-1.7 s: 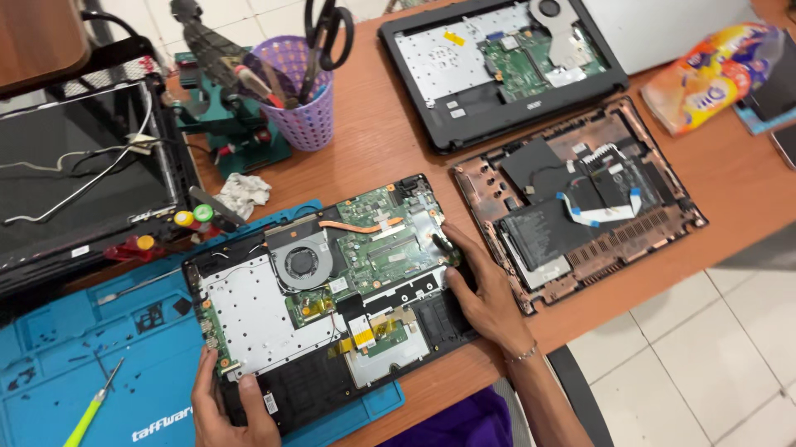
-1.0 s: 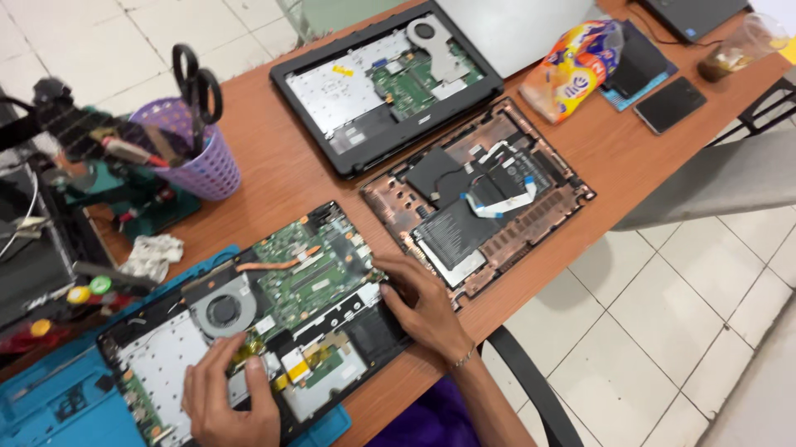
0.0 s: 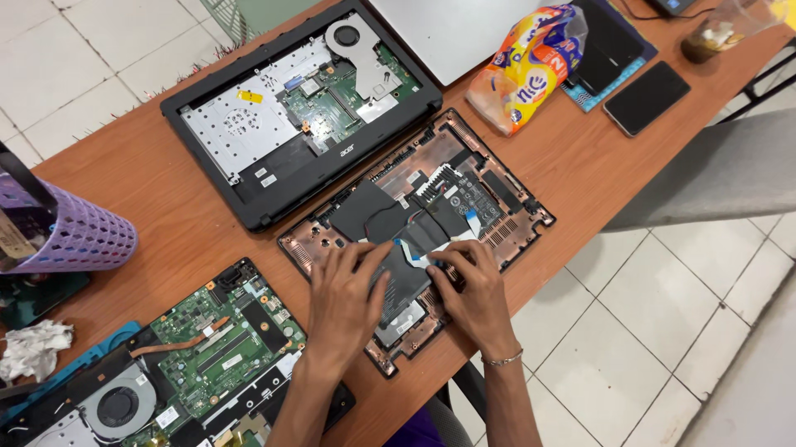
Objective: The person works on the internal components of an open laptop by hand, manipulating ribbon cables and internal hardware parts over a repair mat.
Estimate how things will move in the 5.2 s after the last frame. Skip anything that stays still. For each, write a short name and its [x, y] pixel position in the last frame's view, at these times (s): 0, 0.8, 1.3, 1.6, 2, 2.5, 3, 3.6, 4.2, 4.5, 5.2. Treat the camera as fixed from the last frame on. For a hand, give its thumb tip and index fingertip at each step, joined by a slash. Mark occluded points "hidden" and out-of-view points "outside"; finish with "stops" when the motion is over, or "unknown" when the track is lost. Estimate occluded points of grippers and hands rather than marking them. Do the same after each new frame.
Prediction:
short white ribbon cable with blue tips: [413, 258] [427, 252] [401, 253] [365, 268] [312, 302] [256, 353] [212, 405] [212, 435] [218, 434] [198, 440] [191, 434]
left hand: [386, 276]/[386, 245] [406, 253]/[409, 248] [386, 273]/[387, 256] [352, 293]/[349, 278] [301, 331]/[292, 319] [238, 380]/[233, 372] [204, 433]/[192, 424] outside outside outside outside
right hand: [431, 272]/[433, 256] [437, 265]/[436, 250] [425, 265]/[422, 249] [394, 278]/[390, 260] [343, 315]/[337, 291] [302, 353]/[288, 330] [267, 389]/[252, 371] [257, 404]/[248, 390] [253, 411]/[244, 388] [261, 412]/[248, 393] [223, 391]/[208, 376]

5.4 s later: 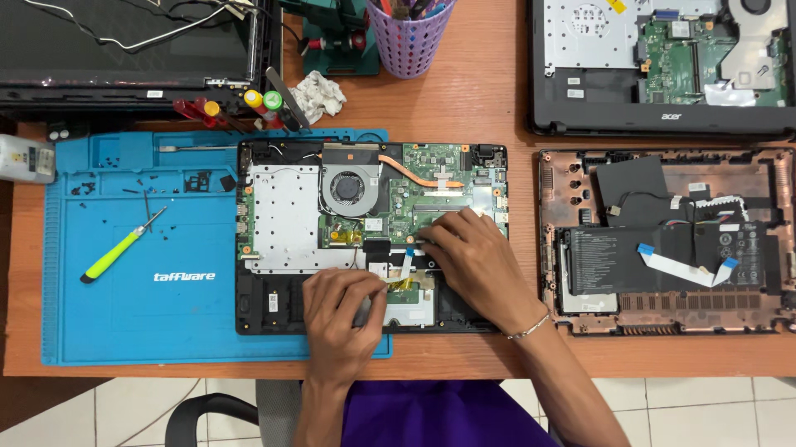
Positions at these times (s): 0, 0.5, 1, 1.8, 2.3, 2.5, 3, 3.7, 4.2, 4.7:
short white ribbon cable with blue tips: [404, 273] [393, 274] [411, 267] [416, 263] stops
left hand: [381, 288]/[380, 284] [367, 295]/[362, 289] [387, 286]/[386, 281] [396, 286]/[394, 275] [397, 289]/[397, 278] [399, 287]/[398, 276] [402, 283]/[399, 272] [408, 277]/[406, 265] [412, 275]/[411, 264] [410, 272]/[416, 254]
right hand: [424, 249]/[424, 235] [427, 241]/[427, 232] [438, 247]/[438, 234] [418, 276]/[422, 267] [429, 264]/[427, 255] [429, 260]/[427, 250] stops

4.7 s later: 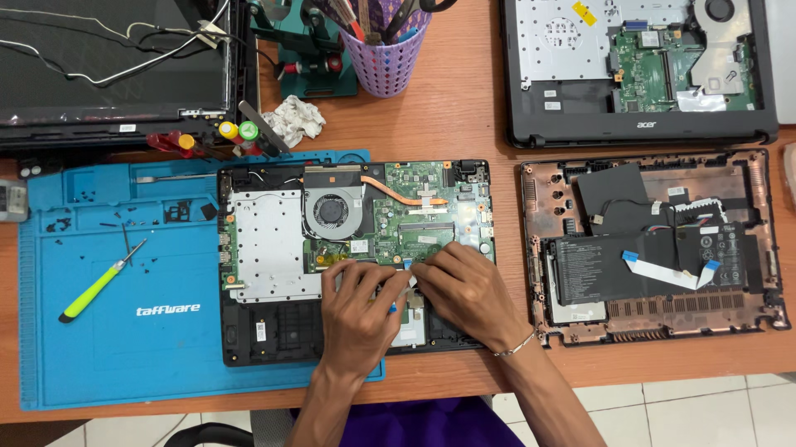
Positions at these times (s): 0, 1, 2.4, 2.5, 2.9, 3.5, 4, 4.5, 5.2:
left hand: [401, 291]/[407, 274] [403, 287]/[408, 268] [411, 273]/[407, 262] [411, 273]/[406, 263] [404, 281]/[407, 271] [410, 284]/[406, 266] [417, 290]/[415, 280] [416, 287]/[408, 270] [415, 295]/[408, 271]

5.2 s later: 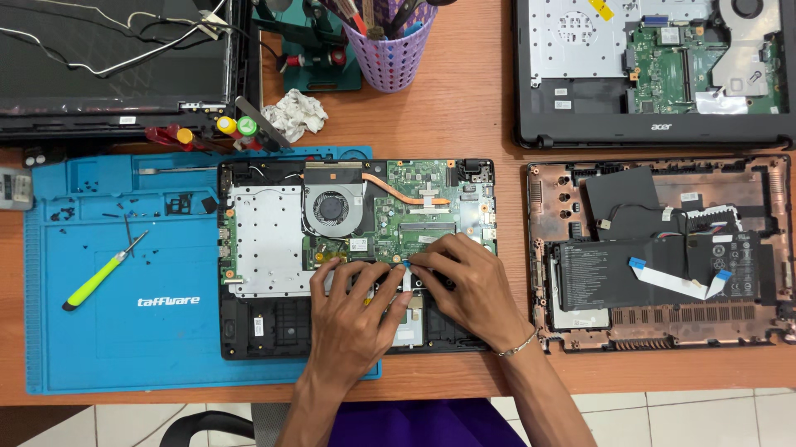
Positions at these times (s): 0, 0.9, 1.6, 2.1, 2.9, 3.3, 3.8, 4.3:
short white ribbon cable with blue tips: [407, 282] [403, 285] [389, 302] [390, 304] [388, 303] [391, 299] stops
left hand: [405, 296]/[400, 271] [382, 293]/[386, 268] [368, 323]/[367, 290] [366, 314]/[366, 292] [359, 314]/[378, 302] [361, 322]/[382, 302] [365, 322]/[375, 307] [367, 316]/[372, 306]
right hand: [416, 269]/[416, 259] [423, 282]/[411, 265] [396, 313]/[392, 294] [401, 312]/[400, 301] [409, 309]/[403, 306] [402, 309]/[398, 302] [401, 308]/[394, 302] [406, 316]/[403, 311]

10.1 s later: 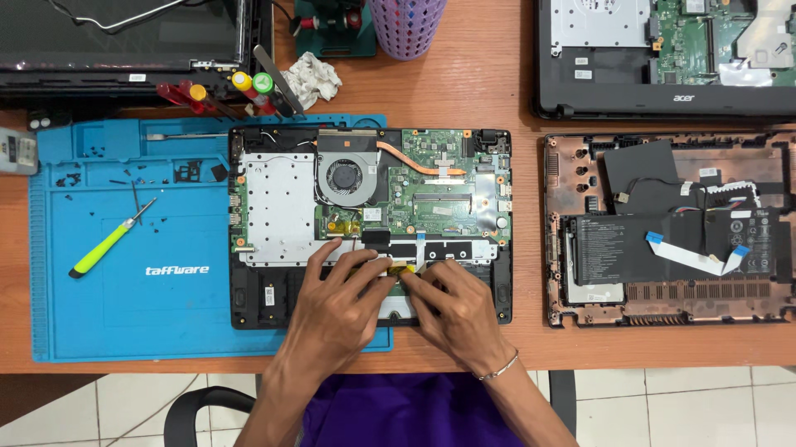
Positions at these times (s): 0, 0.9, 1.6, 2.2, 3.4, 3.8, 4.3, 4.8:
left hand: [376, 298]/[390, 280] [377, 296]/[385, 282] [374, 308]/[386, 294] [379, 315]/[389, 287] [345, 303]/[341, 281] [339, 308]/[351, 278] [328, 309]/[352, 286] [347, 320]/[343, 278]
right hand: [414, 293]/[404, 272] [412, 299]/[400, 275] [413, 301]/[401, 278] [412, 301]/[400, 279] [404, 302]/[379, 277] [396, 302]/[376, 274] [394, 309]/[361, 276] [391, 311]/[353, 279]

